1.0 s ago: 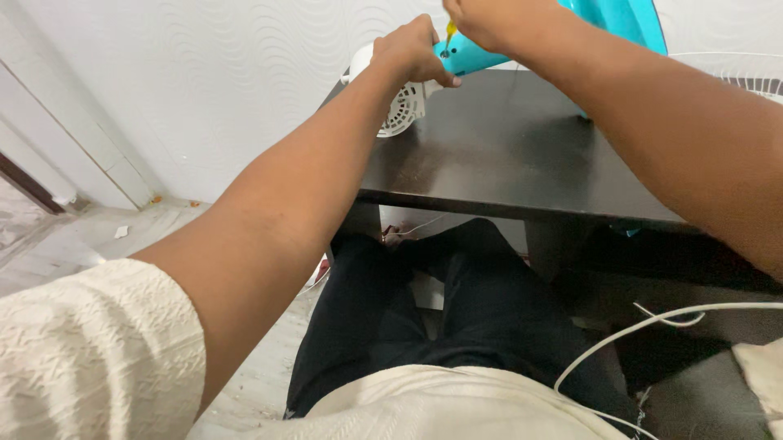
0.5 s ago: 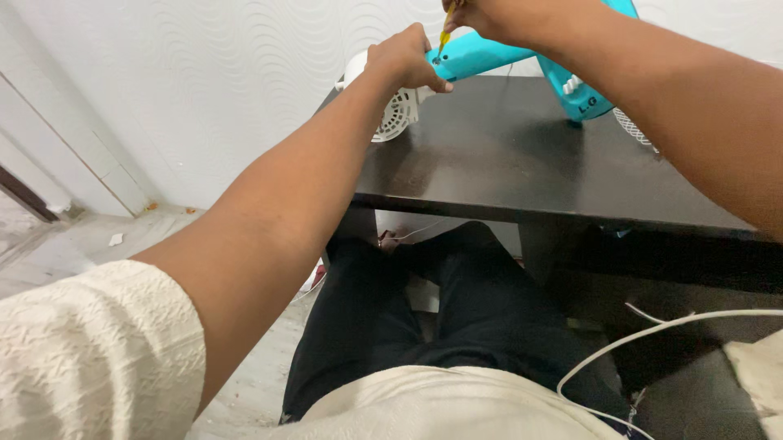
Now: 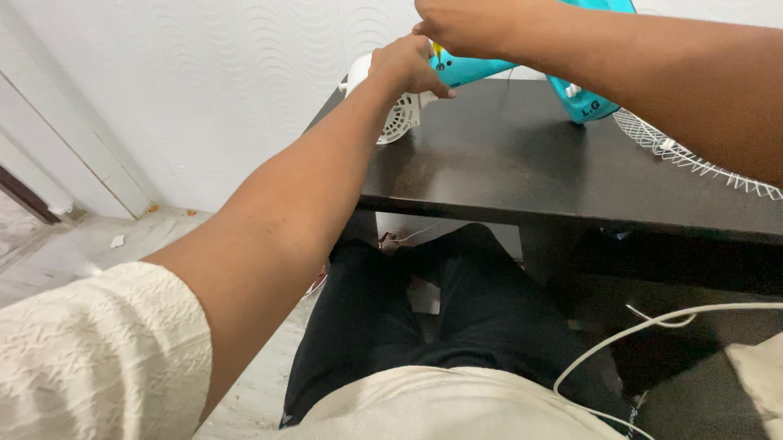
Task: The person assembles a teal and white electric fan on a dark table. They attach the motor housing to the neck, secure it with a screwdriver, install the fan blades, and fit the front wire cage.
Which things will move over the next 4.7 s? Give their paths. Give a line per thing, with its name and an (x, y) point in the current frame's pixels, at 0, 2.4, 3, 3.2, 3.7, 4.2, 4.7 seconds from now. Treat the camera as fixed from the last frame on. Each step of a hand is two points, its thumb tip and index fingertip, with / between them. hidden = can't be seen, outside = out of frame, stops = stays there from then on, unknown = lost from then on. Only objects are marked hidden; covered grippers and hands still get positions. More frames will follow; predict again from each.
teal fan stand with white motor housing: (499, 66) (527, 63) (517, 58) (514, 63) (518, 56) (517, 51) (515, 63)
yellow screwdriver: (437, 48) (524, 144) (531, 138) (538, 144) stops
small white knob screw: hidden (670, 145) (670, 145) (670, 145) (656, 145) (687, 67) (576, 64)
left hand: (447, 101)/(427, 74) (562, 42)/(571, 18) (454, 101)/(436, 71) (449, 105)/(434, 81) (450, 106)/(438, 66) (449, 105)/(443, 53) (453, 101)/(429, 71)
right hand: (440, 31)/(454, 20) (546, 124)/(556, 145) (549, 139)/(565, 130) (656, 87)/(660, 81) (669, 150)/(668, 140) (695, 84)/(704, 79) (589, 61)/(574, 59)

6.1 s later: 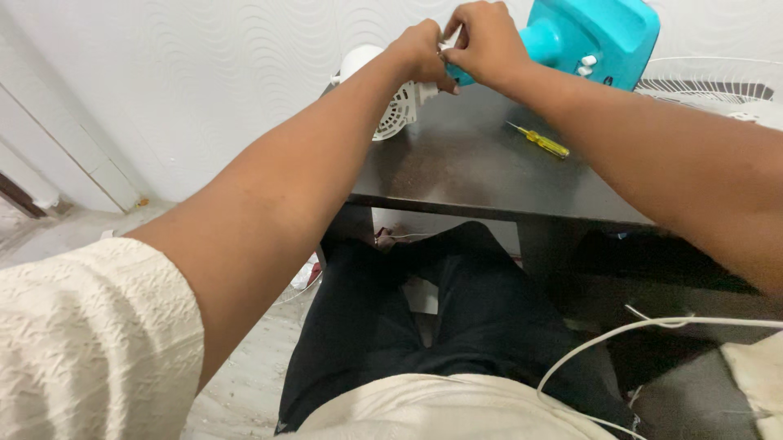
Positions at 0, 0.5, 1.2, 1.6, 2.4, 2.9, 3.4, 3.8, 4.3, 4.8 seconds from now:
teal fan stand with white motor housing: (524, 49) (513, 54) (511, 48) stops
left hand: (453, 92)/(433, 50) (446, 60)/(434, 51) (424, 54)/(443, 43) (436, 56)/(438, 44) (423, 49)/(435, 38) (437, 56)/(441, 46) (431, 54)/(424, 39) (426, 67)/(446, 61) (427, 50)/(421, 40) (421, 52)/(435, 56)
right hand: (449, 50)/(450, 39) (464, 55)/(448, 38) (461, 55)/(448, 44) (441, 66)/(450, 55) (468, 58)/(458, 51) (465, 57)/(456, 50) (466, 66)/(453, 57) (467, 61)/(454, 50) (469, 68)/(452, 59) (472, 69)/(448, 43)

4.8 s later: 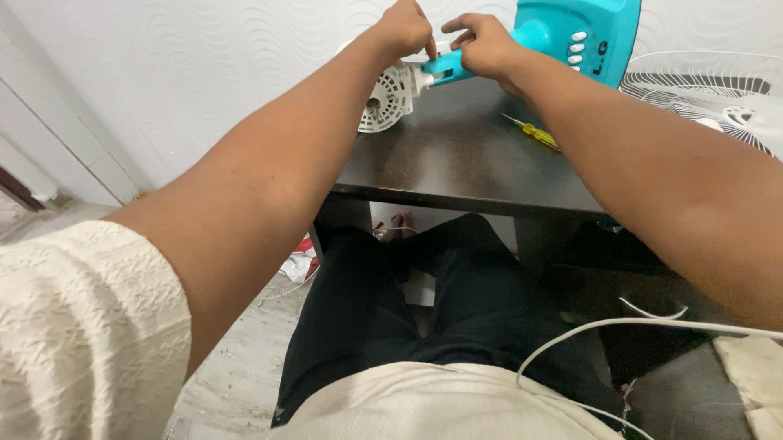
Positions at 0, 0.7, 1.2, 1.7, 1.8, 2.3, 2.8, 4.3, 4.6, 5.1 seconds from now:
right hand: (471, 62)/(448, 35) (471, 64)/(442, 34) (470, 67)/(451, 51) (468, 60)/(453, 38) (470, 60)/(451, 34) (473, 64)/(451, 53) (474, 60)/(455, 29) (472, 65)/(444, 43) (470, 64)/(450, 53) (469, 63)/(448, 50)

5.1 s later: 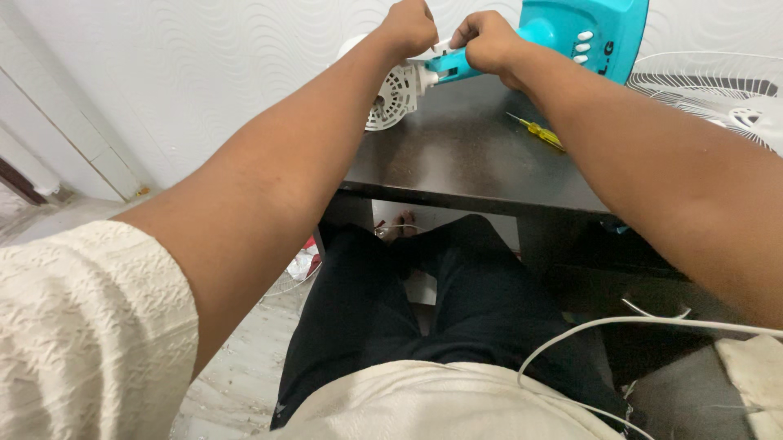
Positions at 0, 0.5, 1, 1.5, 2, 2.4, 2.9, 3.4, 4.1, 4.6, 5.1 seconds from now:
left hand: (429, 37)/(435, 38) (429, 41)/(441, 49) (418, 52)/(449, 40) (435, 35)/(433, 30) (428, 46)/(444, 53) (427, 22)/(430, 21) (427, 19)/(431, 21) (427, 18)/(430, 22) (427, 14)/(430, 19) stops
right hand: (474, 59)/(453, 47) (475, 60)/(449, 34) (478, 57)/(457, 29) (476, 56)/(456, 46) (479, 59)/(452, 26) (475, 50)/(458, 38) (476, 50)/(457, 34) (475, 46)/(463, 36) (478, 48)/(456, 26) (473, 40)/(462, 30) (474, 45)/(455, 31)

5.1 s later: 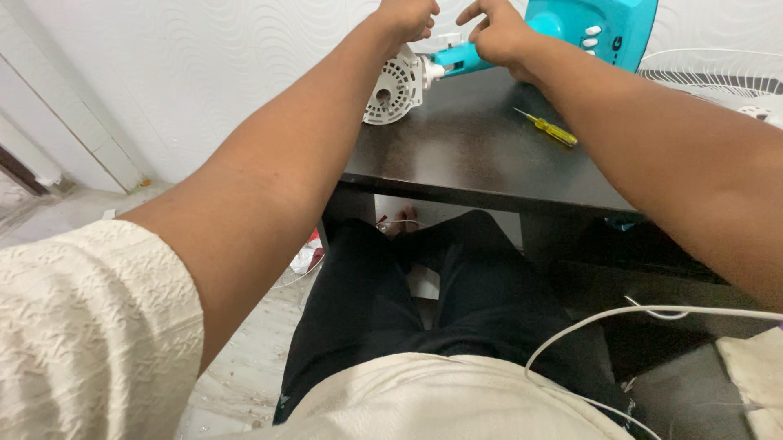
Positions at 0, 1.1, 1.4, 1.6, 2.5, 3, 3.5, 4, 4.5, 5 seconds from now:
teal fan stand with white motor housing: (519, 33) (514, 47) (510, 50) (513, 45) stops
left hand: (433, 5)/(435, 13) (449, 79)/outside (446, 79)/outside (447, 78)/outside (449, 76)/(435, 9) (449, 75)/(432, 11) (451, 75)/(436, 10) (451, 74)/(436, 18) (452, 73)/(437, 3) (451, 75)/outside
right hand: (482, 44)/(462, 29) (451, 51)/(445, 31) (445, 45)/(466, 41) (451, 48)/(454, 27) (452, 52)/(451, 21) (468, 36)/(469, 26) (458, 46)/(455, 29) (460, 37)/(453, 24) (459, 31)/(467, 22) (465, 35)/(462, 27)

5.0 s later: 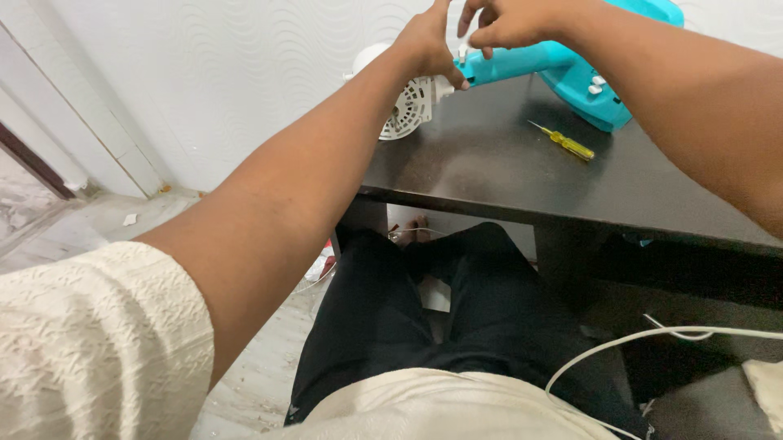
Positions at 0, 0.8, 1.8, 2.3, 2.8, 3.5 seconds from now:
left hand: (459, 88)/(446, 5) (457, 91)/(450, 17) (447, 64)/(458, 71) (441, 60)/(459, 49) (408, 17)/(392, 9) (395, 65)/(365, 45)
right hand: (472, 49)/(469, 41) (486, 60)/(470, 42) (495, 68)/(486, 68) (498, 68)/(485, 69) (488, 79)/(480, 35) (487, 81)/(491, 42)

